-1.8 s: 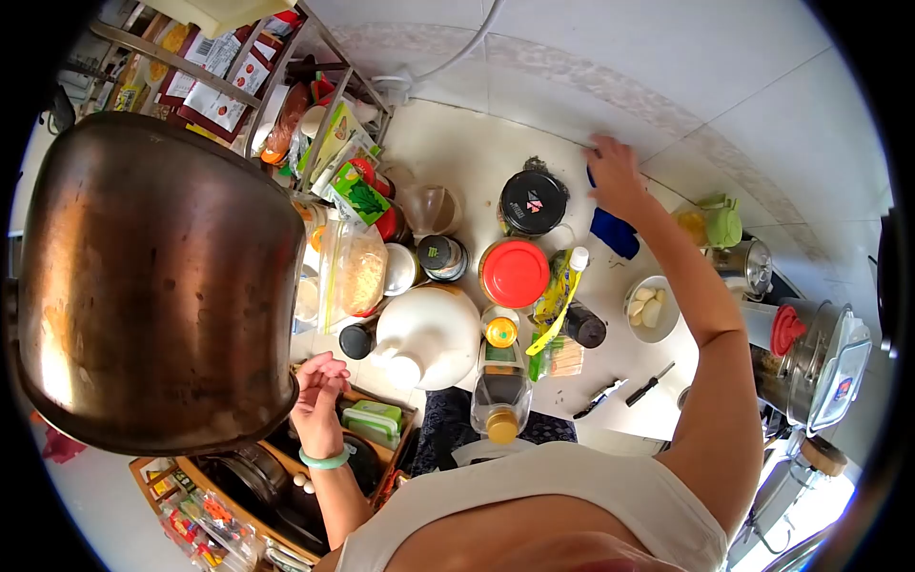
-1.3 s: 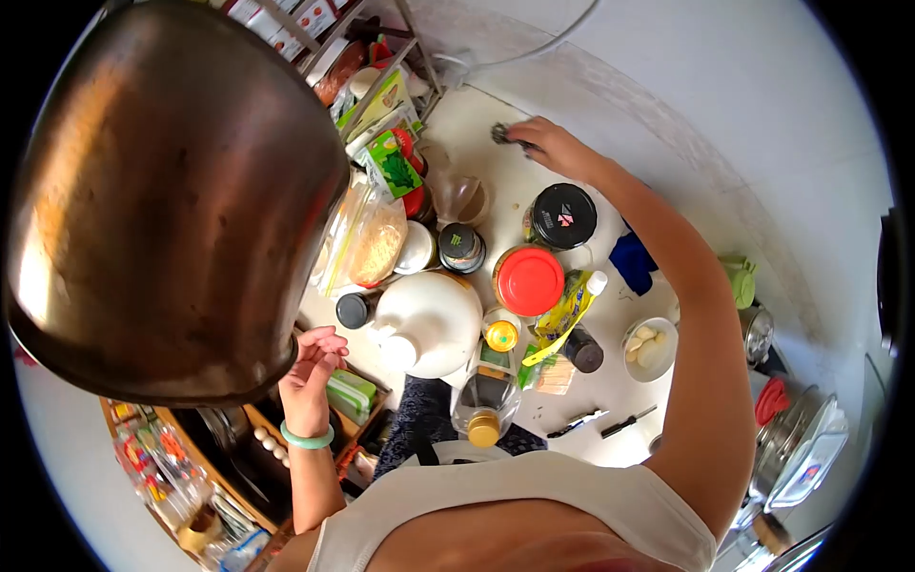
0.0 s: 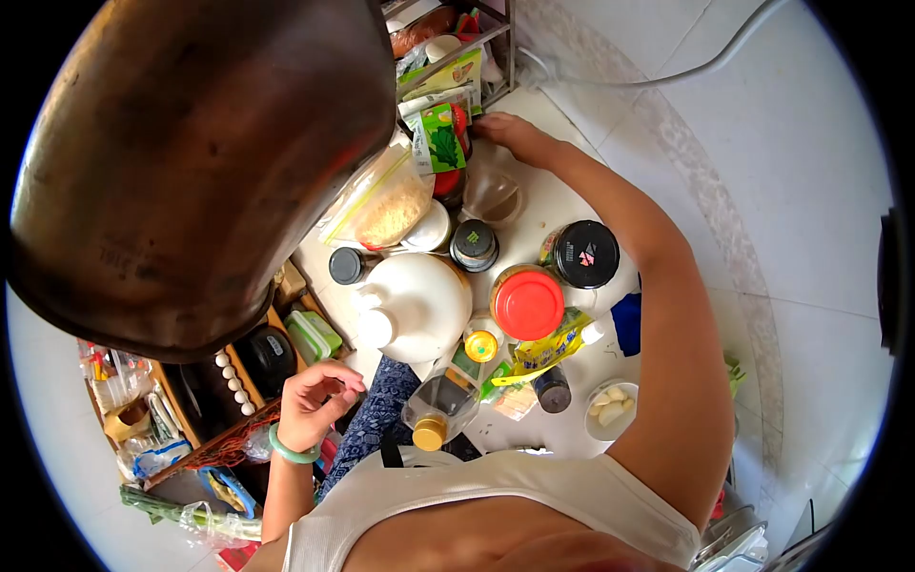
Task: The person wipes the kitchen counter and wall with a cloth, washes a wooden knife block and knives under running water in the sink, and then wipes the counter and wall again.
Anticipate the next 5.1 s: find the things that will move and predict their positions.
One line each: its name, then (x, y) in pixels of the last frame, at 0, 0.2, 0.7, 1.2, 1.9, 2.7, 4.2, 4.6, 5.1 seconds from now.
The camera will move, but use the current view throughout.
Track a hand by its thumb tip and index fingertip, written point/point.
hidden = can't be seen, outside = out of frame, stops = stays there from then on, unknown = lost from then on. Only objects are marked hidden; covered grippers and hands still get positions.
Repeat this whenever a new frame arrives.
blue cloth: (628, 322) (628, 322) (628, 322) (628, 322) (649, 302) (539, 145) (548, 172) (632, 261) (603, 208)
steel wool scrubber: (476, 126) (481, 142) (482, 150) (602, 213) (599, 358) stops
left hand: (351, 393)/(356, 380) (350, 389)/(354, 376) (356, 387)/(359, 372) (354, 405)/(359, 391) (340, 395)/(346, 380) (346, 384)/(353, 368) (343, 392)/(346, 377) (351, 391)/(358, 375) (319, 386)/(321, 372)
right hand: (500, 134)/(474, 126) (509, 144)/(484, 140) (517, 153)/(487, 150) (618, 223)/(602, 204) (647, 306)/(668, 279) (527, 130)/(525, 99) (555, 172)/(535, 178) (637, 262)/(619, 258) (619, 200)/(594, 190)

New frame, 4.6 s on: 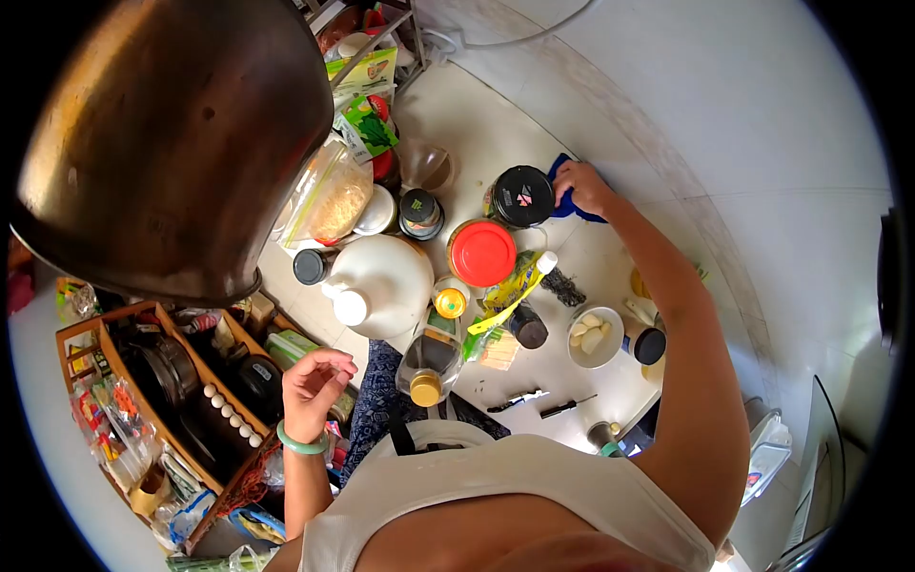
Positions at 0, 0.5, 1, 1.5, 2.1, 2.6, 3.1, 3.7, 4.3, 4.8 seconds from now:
blue cloth: (569, 193) (530, 152) (537, 144) (478, 113) (521, 174) (514, 162) (504, 151) (526, 133) (527, 62) (528, 85)
left hand: (344, 374)/(346, 356) (314, 380)/(312, 366) (338, 367)/(342, 351) (348, 374)/(350, 358) (330, 379)/(330, 364) (338, 373)/(338, 357) (329, 369)/(329, 355) (332, 357)/(332, 343) (332, 364)/(331, 351) (333, 368)/(332, 352)
right hand: (576, 195)/(558, 196) (545, 143)/(519, 139) (541, 149)/(531, 126) (475, 97)/(452, 84) (526, 193)/(510, 175) (524, 161)/(501, 154) (514, 152)/(487, 142) (525, 132)/(506, 118) (509, 68)/(504, 45) (504, 95)/(504, 79)

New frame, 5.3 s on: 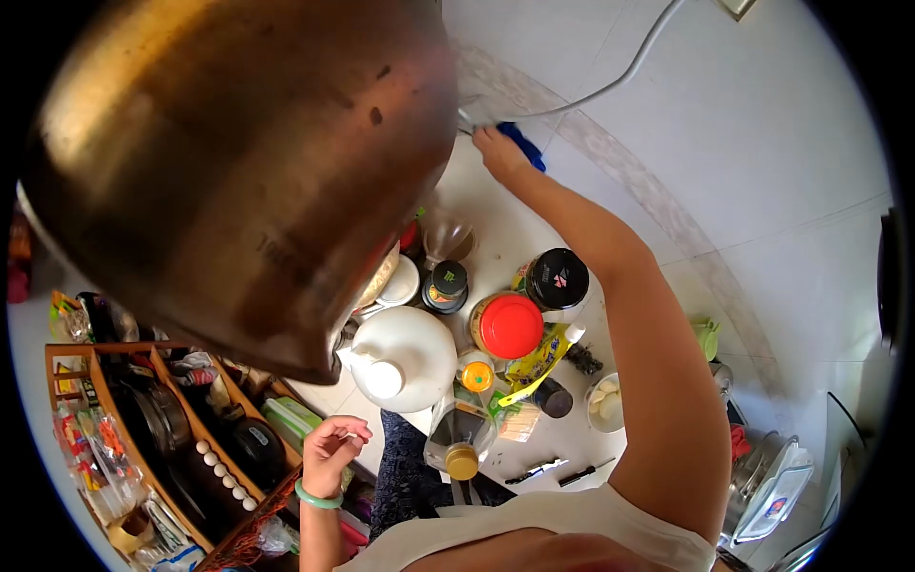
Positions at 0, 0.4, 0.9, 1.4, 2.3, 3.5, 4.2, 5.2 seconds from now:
blue cloth: (520, 144) (638, 129) (630, 154) (594, 203) (542, 160) (598, 312) (602, 325) (602, 325)
left hand: (359, 438)/(360, 423) (359, 428)/(361, 412) (349, 431)/(351, 416) (343, 433)/(345, 417) (347, 435)/(349, 419) (351, 464)/(359, 450) (296, 463)/(304, 447) (302, 469)/(316, 458)
right hand: (494, 155)/(490, 139) (631, 134)/(620, 103) (612, 156)/(606, 127) (572, 218)/(573, 208) (521, 179)/(522, 169) (612, 329)/(593, 306) (586, 390)/(590, 364) (554, 454)/(560, 447)

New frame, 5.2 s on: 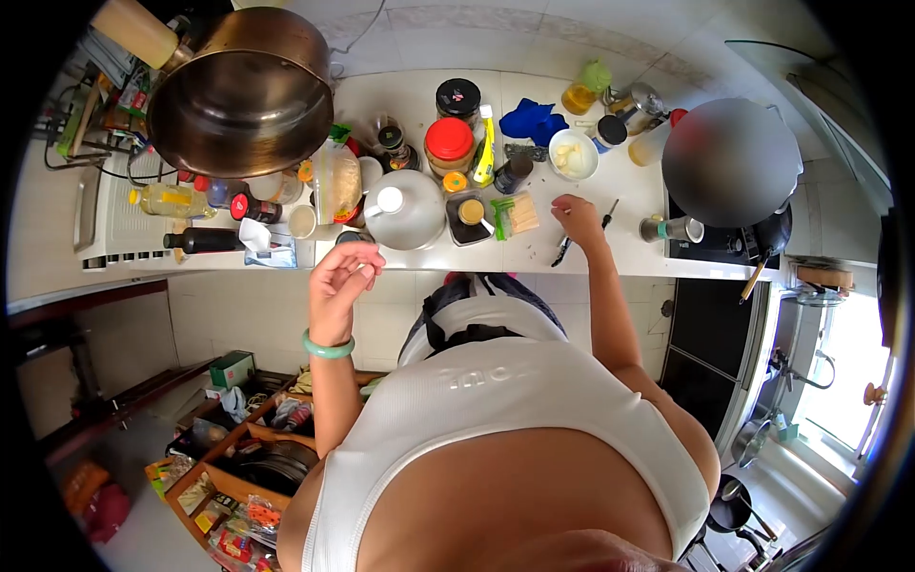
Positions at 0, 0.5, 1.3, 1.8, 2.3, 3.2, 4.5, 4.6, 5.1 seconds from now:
blue cloth: (532, 122) (532, 122) (532, 122) (532, 122) (523, 125) (498, 122) (533, 169) (534, 171) (547, 175)
steel wool scrubber: (525, 152) (525, 152) (525, 152) (525, 152) (525, 152) (525, 152) (525, 152) (525, 152) (536, 202)
white bowl of garlic: (573, 154) (573, 154) (586, 167) (607, 172) stops
left hand: (370, 265)/(373, 246) (396, 243)/(403, 224) unknown
right hand: (554, 207)/(556, 201) (565, 213)/(571, 210) (591, 181)/(589, 182) (588, 159)/(598, 158) (530, 131)/(517, 112) (507, 125)/(485, 115) (545, 178)/(525, 165) (546, 181)/(526, 167) (579, 177)/(584, 161)

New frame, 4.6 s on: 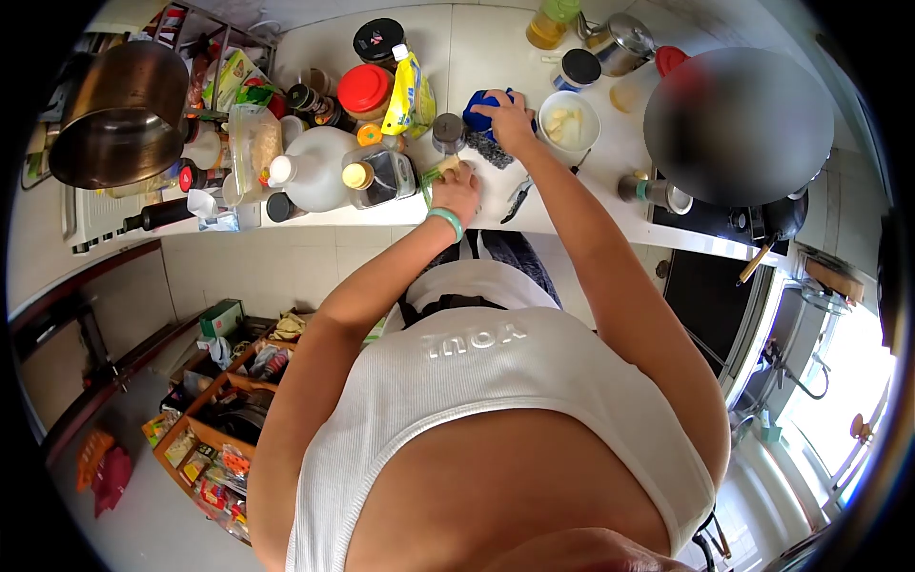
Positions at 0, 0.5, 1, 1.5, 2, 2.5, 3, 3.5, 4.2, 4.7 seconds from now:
blue cloth: (486, 113) (498, 119) (498, 119) (489, 117) (497, 134) (516, 146) (535, 121) (514, 79) (528, 129) (538, 136)
steel wool scrubber: (489, 150) (483, 150) (476, 145) (467, 163) (445, 172) (437, 168) (446, 177) stops
white bowl of garlic: (568, 123) (567, 116) (586, 122) (611, 125) stops
black and silver folding opener: (518, 199) (518, 199) (518, 199) (518, 199) (518, 199) (518, 199) (529, 183) (515, 195) (508, 111) (516, 80)
thin black-handled tool: (578, 166) (578, 166) (578, 166) (578, 166) (578, 166) (578, 166) (578, 166) (578, 166) (578, 166) (603, 178)
left hand: (462, 191)/(468, 174) (490, 181)/(496, 167) (495, 169)/(500, 162) (480, 199)/(484, 187) (463, 201)/(467, 191) (450, 190)/(449, 179) (531, 204)/(521, 181) (510, 206)/(500, 193) (510, 128)/(495, 117) (502, 87)/(498, 79)
right hand: (499, 125)/(474, 109) (532, 122)/(539, 102) (573, 147)/(576, 144) (491, 120)/(484, 96) (499, 140)/(478, 136) (520, 142)/(503, 141) (533, 137)/(522, 105) (520, 80)/(508, 56) (531, 147)/(513, 119) (586, 197)/(590, 178)

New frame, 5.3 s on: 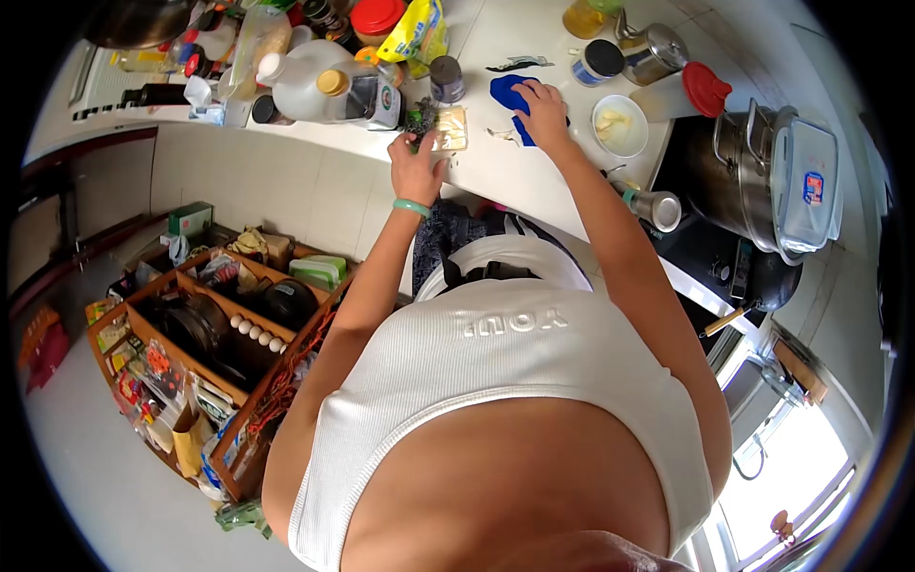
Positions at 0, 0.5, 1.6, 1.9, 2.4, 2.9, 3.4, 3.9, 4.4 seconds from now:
blue cloth: (519, 104) (511, 129) (470, 134) (464, 138) (488, 144) (472, 140) (470, 134) (474, 139) (508, 129)
steel wool scrubber: (419, 119) (418, 114) (400, 118) (400, 121) (407, 116) (402, 116) (404, 116) (405, 117) (411, 119)
green-topped toothpick packet: (442, 129) (442, 128) (411, 132) (413, 132) (419, 129) (413, 128) (416, 128) (422, 131) (433, 130)
left hand: (443, 160)/(437, 131) (445, 142)/(442, 125) (405, 148)/(404, 134) (406, 147)/(406, 133) (411, 144)/(412, 129) (407, 140)/(406, 127) (409, 141)/(408, 128) (415, 146)/(414, 131) (426, 147)/(427, 132)
right hand: (519, 109)/(514, 84) (515, 132)/(499, 113) (472, 134)/(449, 125) (449, 128)/(426, 123) (485, 146)/(468, 152) (463, 150)/(446, 155) (450, 140)/(433, 140) (459, 161)/(454, 159) (520, 120)/(492, 125)

